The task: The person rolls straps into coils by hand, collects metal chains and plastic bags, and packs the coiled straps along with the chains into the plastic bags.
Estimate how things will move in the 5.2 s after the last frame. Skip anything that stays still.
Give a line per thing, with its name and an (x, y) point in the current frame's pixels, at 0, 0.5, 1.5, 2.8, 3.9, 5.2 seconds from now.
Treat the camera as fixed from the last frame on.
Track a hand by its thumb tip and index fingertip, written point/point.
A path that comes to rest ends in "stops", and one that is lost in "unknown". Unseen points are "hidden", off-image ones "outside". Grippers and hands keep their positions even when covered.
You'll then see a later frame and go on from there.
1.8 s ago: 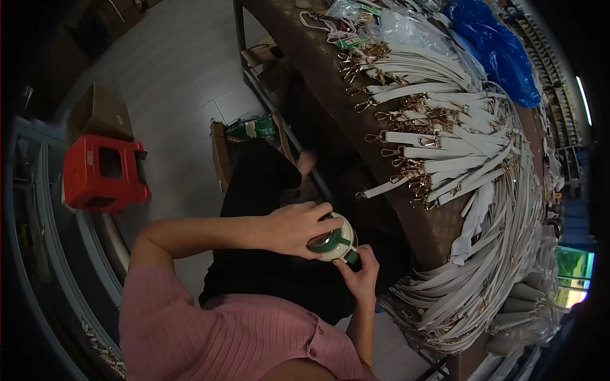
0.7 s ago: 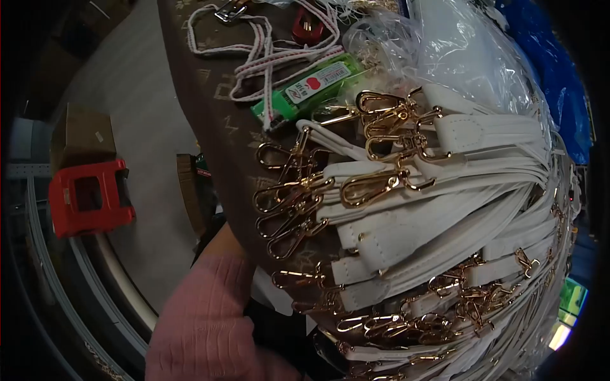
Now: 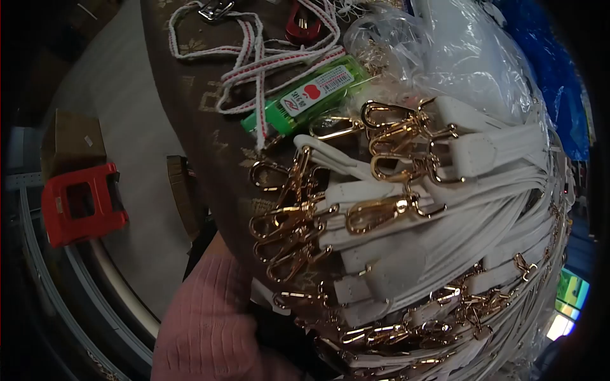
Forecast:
white strap with gold clasps: (340, 371) (340, 371) (340, 371) (340, 371) (340, 371) (338, 349)
left hand: (295, 165)/(292, 158) (321, 266)/(317, 257) (313, 349)/(316, 306) (161, 300)/(168, 284) (199, 337)/(207, 328) outside/(319, 373)
right hand: (364, 340)/(369, 338) (370, 333)/(378, 324) (359, 348)/(351, 337) (305, 371)/(312, 360) (261, 343)/(271, 334) outside/(300, 378)

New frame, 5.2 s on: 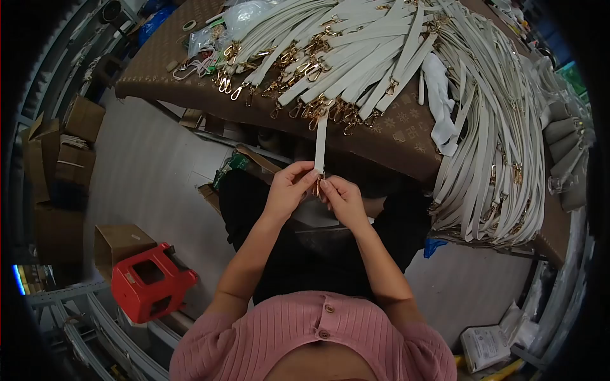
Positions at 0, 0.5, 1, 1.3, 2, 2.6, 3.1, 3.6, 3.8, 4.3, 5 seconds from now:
white strap with gold clasps: (320, 148) (336, 158) (326, 175) (301, 165) (308, 153) stops
white strap with gold buckle and clasps: hidden hidden hidden hidden (493, 110) (412, 176) (350, 191) (290, 239) (304, 269) (304, 254) (305, 266)
left hand: (313, 172)/(318, 167) (332, 206)/(334, 202) (313, 182)/(333, 182) (290, 197)/(299, 203) (292, 211)/(291, 194) (393, 189)/(407, 189) (341, 209)/(365, 194) (186, 184)/(192, 183) (175, 240)/(182, 244) (279, 283)/(272, 269) (286, 280)/(283, 274)
right hand: (324, 182)/(318, 191) (338, 164)/(330, 166) (318, 276)/(328, 273) (333, 256)/(334, 245) (497, 121)/(502, 119) (360, 280)/(363, 272) (346, 271)/(353, 267) (342, 245)/(342, 237) (311, 259)/(311, 252) (402, 237)/(404, 237) (360, 274)/(365, 276)

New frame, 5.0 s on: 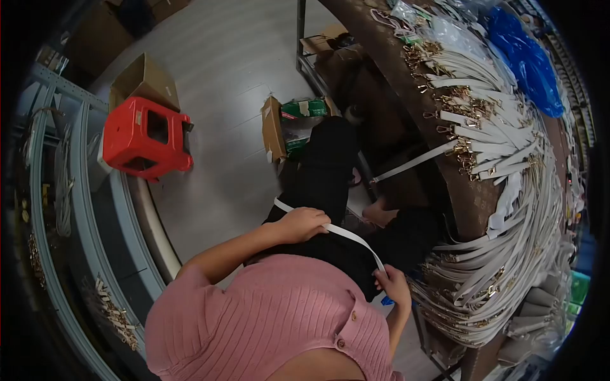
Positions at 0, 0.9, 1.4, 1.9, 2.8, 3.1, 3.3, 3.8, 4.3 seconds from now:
white strap with gold buckle and clasps: (345, 233) (343, 216) (297, 208) (279, 239) (249, 189) (247, 151) (273, 149) (323, 170) (328, 153)
large open cardboard box: (145, 84) (145, 84) (145, 84) (144, 87) (179, 72) (193, 41) (208, 18) (272, 34) (266, 37)
left hand: (325, 233)/(326, 226) (335, 224)/(339, 214) (208, 105)/(207, 105) (149, 84)/(138, 83) (183, 83)/(180, 81) (180, 32)/(177, 31) (194, 5)/(191, 5) (279, 51)/(282, 47) (252, 46)/(251, 41)
right hand: (377, 271)/(376, 275) (357, 226)/(357, 226) (338, 209)/(340, 206) (321, 224)/(324, 228) (279, 206)/(281, 213) (272, 178)/(272, 184) (276, 173)/(273, 180) (310, 184)/(308, 191) (327, 175)/(322, 182)

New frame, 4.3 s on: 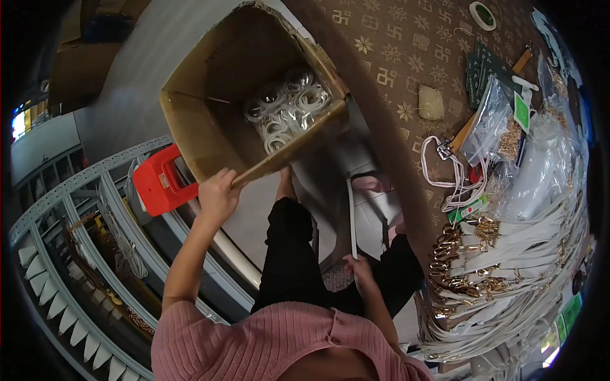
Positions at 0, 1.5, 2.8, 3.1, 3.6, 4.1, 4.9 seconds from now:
white strap with gold buckle and clasps: (353, 224) (345, 268) (337, 223) (352, 235) (355, 227) (348, 221) (365, 227)
large open cardboard box: (255, 95) (279, 151) (238, 50) (238, 50) (238, 50) (219, 39) (250, 50)
small green cardboard box: (293, 86) (293, 86) (293, 86) (297, 92) (318, 128) (311, 125) (311, 125)
left hand: (241, 184)/(236, 179) (246, 225)/(249, 218) (280, 93)/(272, 75) (320, 119)/(319, 118) (334, 164)/(338, 156) (231, 51)/(231, 43) (257, 73)/(259, 68)
right hand: (347, 256)/(342, 259) (340, 241)/(336, 244) (332, 243)/(330, 247) (346, 250)/(343, 256) (351, 247)/(346, 250) (342, 235)/(339, 241) (359, 231)/(355, 235)

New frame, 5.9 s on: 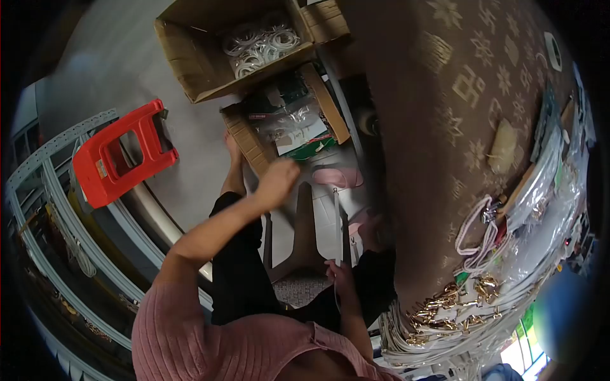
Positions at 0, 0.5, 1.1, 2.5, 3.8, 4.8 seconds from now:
white strap with gold buckle and clasps: (338, 243) (357, 253) (358, 243) (366, 353) (355, 364) outside
left hand: (291, 180)/(296, 170) (317, 274)/(324, 262) (345, 254)/(355, 246) (346, 371)/(359, 370) (368, 351)/(371, 344) outside
right hand: (332, 261)/(326, 263) (357, 265)/(350, 264) (362, 253)/(354, 247) (378, 341)/(378, 337) (370, 379)/(373, 377) (334, 366)/(339, 359)

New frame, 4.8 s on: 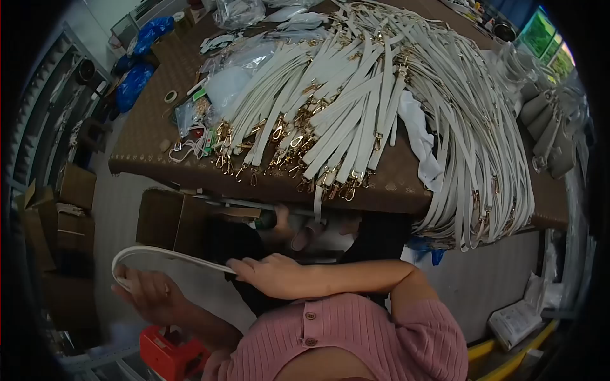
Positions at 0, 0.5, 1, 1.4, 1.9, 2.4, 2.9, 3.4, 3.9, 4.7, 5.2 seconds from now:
white strap with gold buckle and clasps: (172, 253) (310, 268) (274, 231) (298, 241) (257, 222) (291, 252) (291, 266) (286, 258) (239, 227) (221, 224) (298, 249)
left hand: (110, 290)/(120, 282) (301, 275)/(295, 278) (235, 217)/(267, 237) (303, 251)/(299, 234) (201, 207)/(257, 220) (277, 232)/(295, 261) (290, 243)/(299, 277) (264, 239)/(287, 260) (264, 249)/(250, 225) (184, 234)/(218, 207) (327, 272)/(307, 255)
right hand: (241, 277)/(240, 267) (322, 257)/(320, 262) (311, 249)/(312, 233) (343, 240)/(343, 250) (339, 269)/(343, 267) (316, 265)/(309, 247) (308, 265)/(306, 250) (298, 251)/(296, 237) (292, 260)/(294, 271) (301, 245)/(302, 243) (328, 256)/(330, 252)

